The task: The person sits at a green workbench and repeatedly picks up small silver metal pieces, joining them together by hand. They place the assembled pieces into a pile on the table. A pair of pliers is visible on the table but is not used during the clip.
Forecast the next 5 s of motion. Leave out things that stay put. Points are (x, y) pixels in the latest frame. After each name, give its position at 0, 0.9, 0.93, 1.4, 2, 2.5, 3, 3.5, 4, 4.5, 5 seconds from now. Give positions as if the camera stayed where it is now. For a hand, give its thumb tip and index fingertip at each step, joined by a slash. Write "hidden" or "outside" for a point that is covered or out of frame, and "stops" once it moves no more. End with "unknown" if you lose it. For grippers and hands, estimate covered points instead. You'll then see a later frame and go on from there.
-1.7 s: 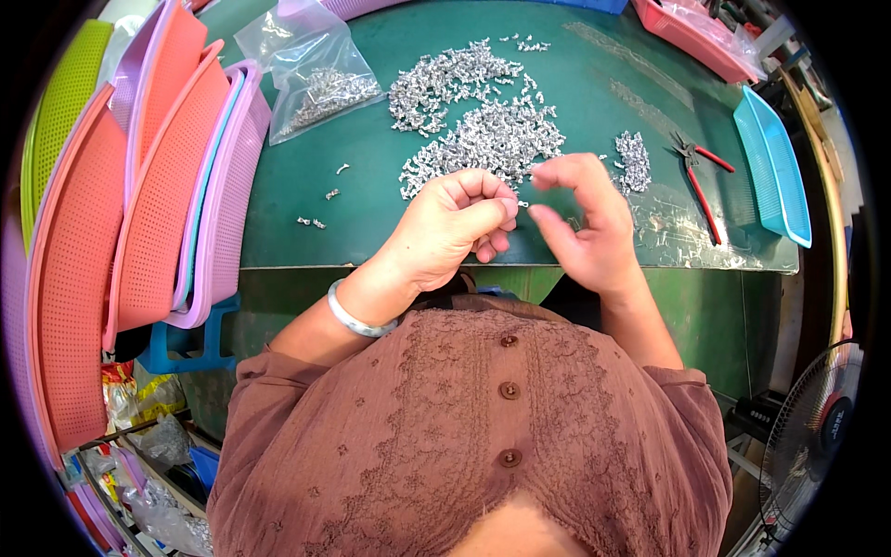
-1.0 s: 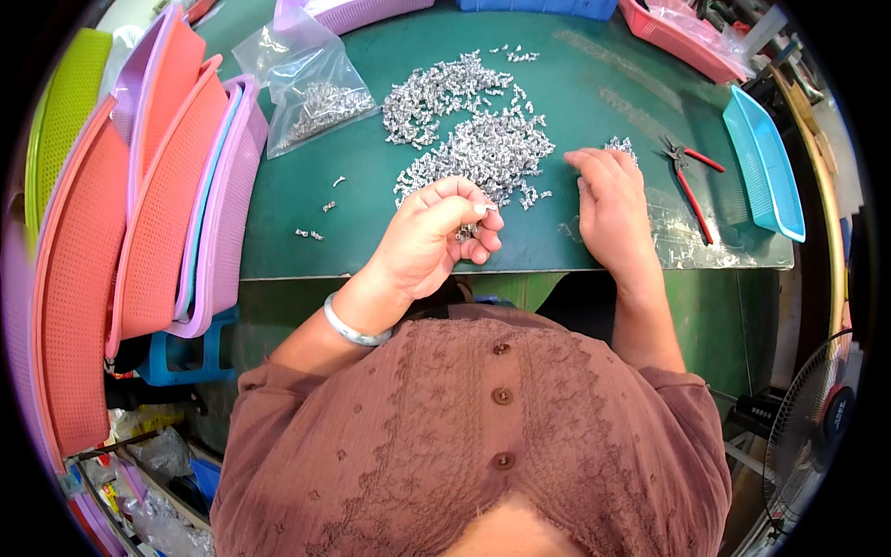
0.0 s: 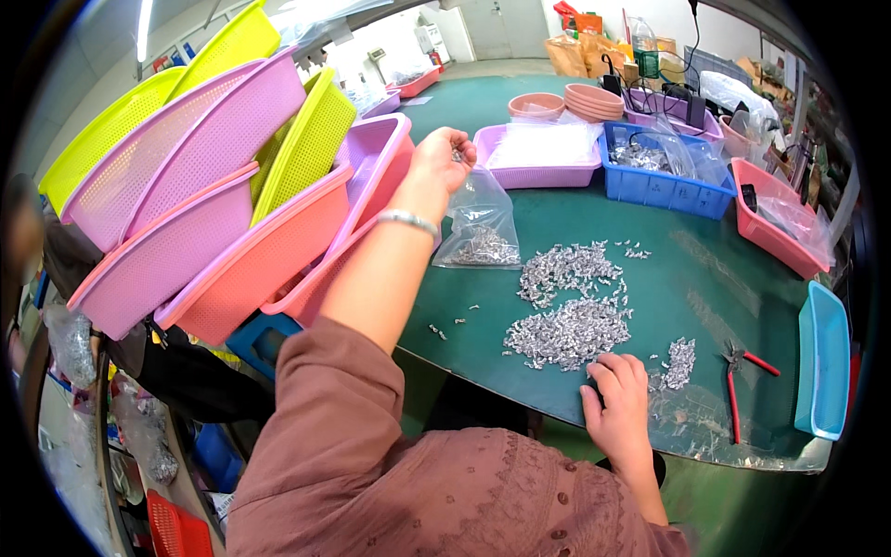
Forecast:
small silver metal piece: hidden hidden hidden hidden hidden hidden (609, 371) (584, 363) (568, 366) (561, 369) hidden
left hand: (460, 136)/(460, 137) (504, 237)/(504, 208) (507, 267)/(508, 238) (520, 368)/(532, 327) (537, 369)/(554, 323) (539, 368)/(553, 324) (533, 361)/(545, 325) (551, 364)/(559, 354) (559, 364)/(564, 368) (554, 366)/(557, 371) (546, 363)/(544, 367)
right hand: (589, 391)/(596, 369) (602, 387)/(602, 368) (606, 386)/(607, 367) (660, 370)/(662, 352) (576, 367)/(583, 326) (658, 371)/(655, 358) (617, 377)/(618, 367) (589, 370)/(591, 364) (585, 369)/(586, 358) (617, 383)/(620, 370) (608, 373)/(610, 366)

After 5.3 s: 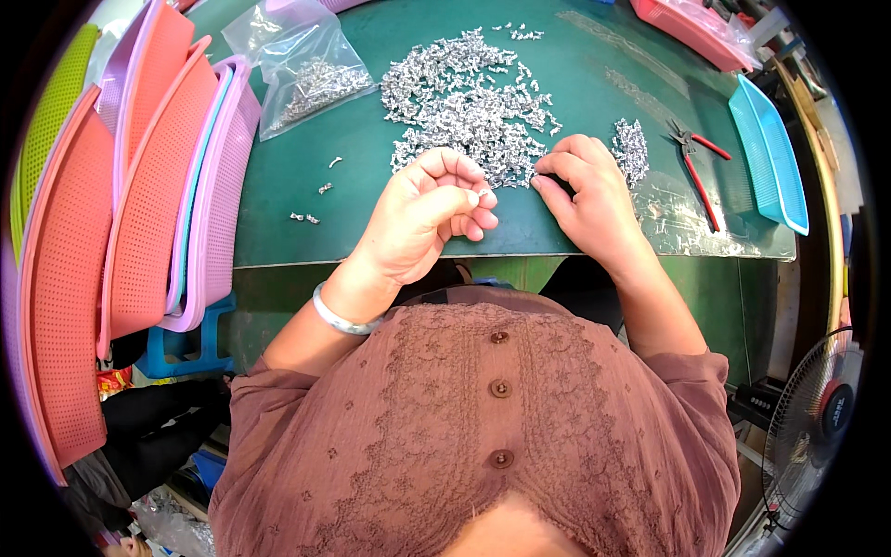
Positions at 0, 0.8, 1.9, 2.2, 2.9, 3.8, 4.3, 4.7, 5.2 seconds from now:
small silver metal piece: (533, 177) (514, 186) (518, 195) (507, 194) hidden hidden hidden hidden hidden
small silver metal piece: hidden hidden hidden hidden hidden (535, 192) (529, 191) (520, 200) (492, 210)
left hand: (472, 189)/(479, 184) (497, 183)/(506, 188) (503, 190)/(513, 193) (494, 191)/(503, 191) (499, 195)/(511, 197) (480, 200)/(496, 192) (494, 197)/(506, 197) (508, 193)/(513, 199) (485, 199)/(495, 192)
right hand: (545, 181)/(546, 172) (532, 185)/(527, 159) (529, 202)/(531, 191) (540, 197)/(542, 181) (535, 200)/(537, 191) (552, 196)/(551, 189) (544, 196)/(546, 189) (541, 200)/(543, 187) (540, 190)/(542, 182)

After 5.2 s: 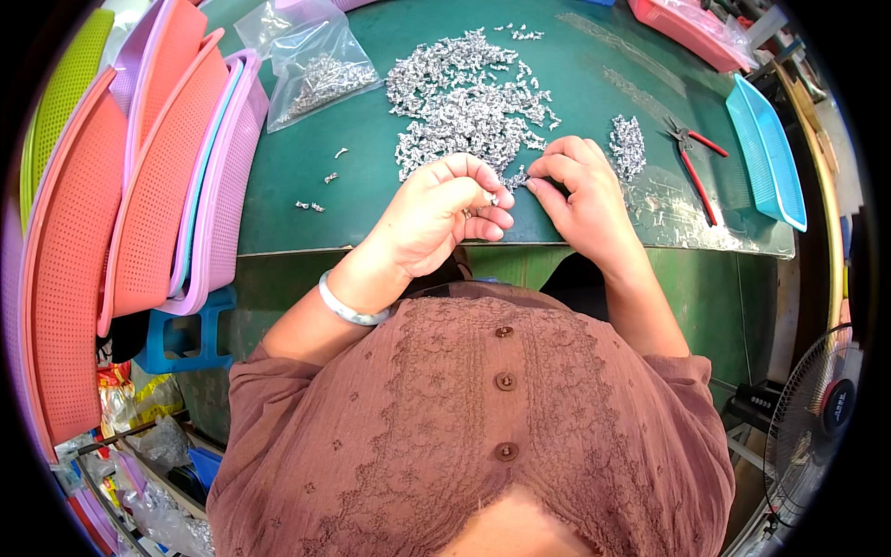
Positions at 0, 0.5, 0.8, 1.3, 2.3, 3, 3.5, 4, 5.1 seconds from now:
small silver metal piece: (523, 178) (531, 178) (526, 190) (503, 186) hidden hidden hidden hidden hidden
small silver metal piece: hidden hidden hidden hidden hidden (531, 168) (518, 178) (518, 183) (489, 190)
small bunch of silver metal pieces: (469, 213) (495, 209) (490, 208) (483, 207) (468, 206) (472, 210) (480, 213) hidden (468, 202)
left hand: (486, 188)/(495, 182) (505, 183)/(516, 185) (513, 182)/(520, 185) (495, 185)/(503, 183) (482, 179)/(496, 176) (494, 177)/(503, 181) (508, 177)/(512, 186) (510, 182)/(511, 183) (479, 175)/(491, 172)
right hand: (539, 183)/(541, 174) (546, 185)/(552, 179) (536, 198)/(542, 184) (539, 184)/(540, 174) (598, 166)/(600, 158) (543, 170)/(543, 162) (531, 187)/(528, 170) (529, 194)/(529, 183) (536, 184)/(533, 171)

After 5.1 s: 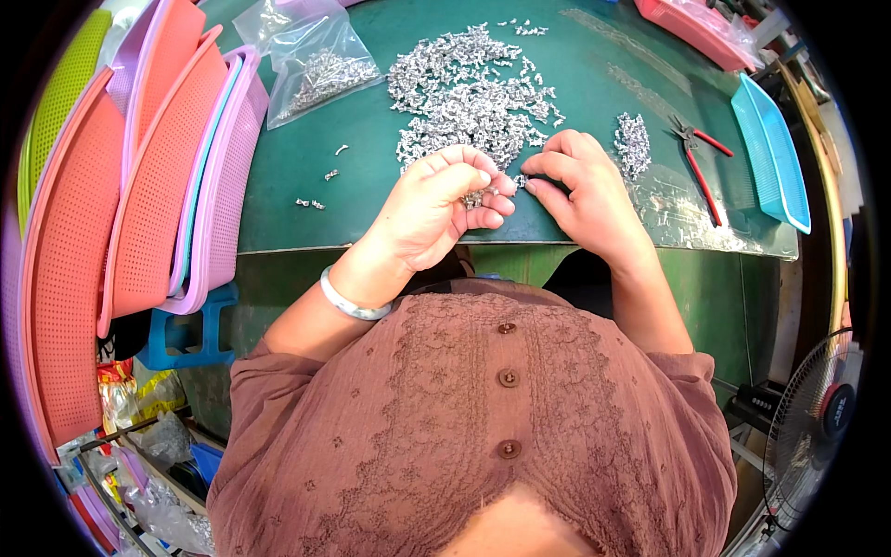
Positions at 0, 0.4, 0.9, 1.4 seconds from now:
right hand: (540, 182)/(536, 169) (556, 169)/(551, 162) (532, 191)/(531, 171) (544, 178)/(539, 157)

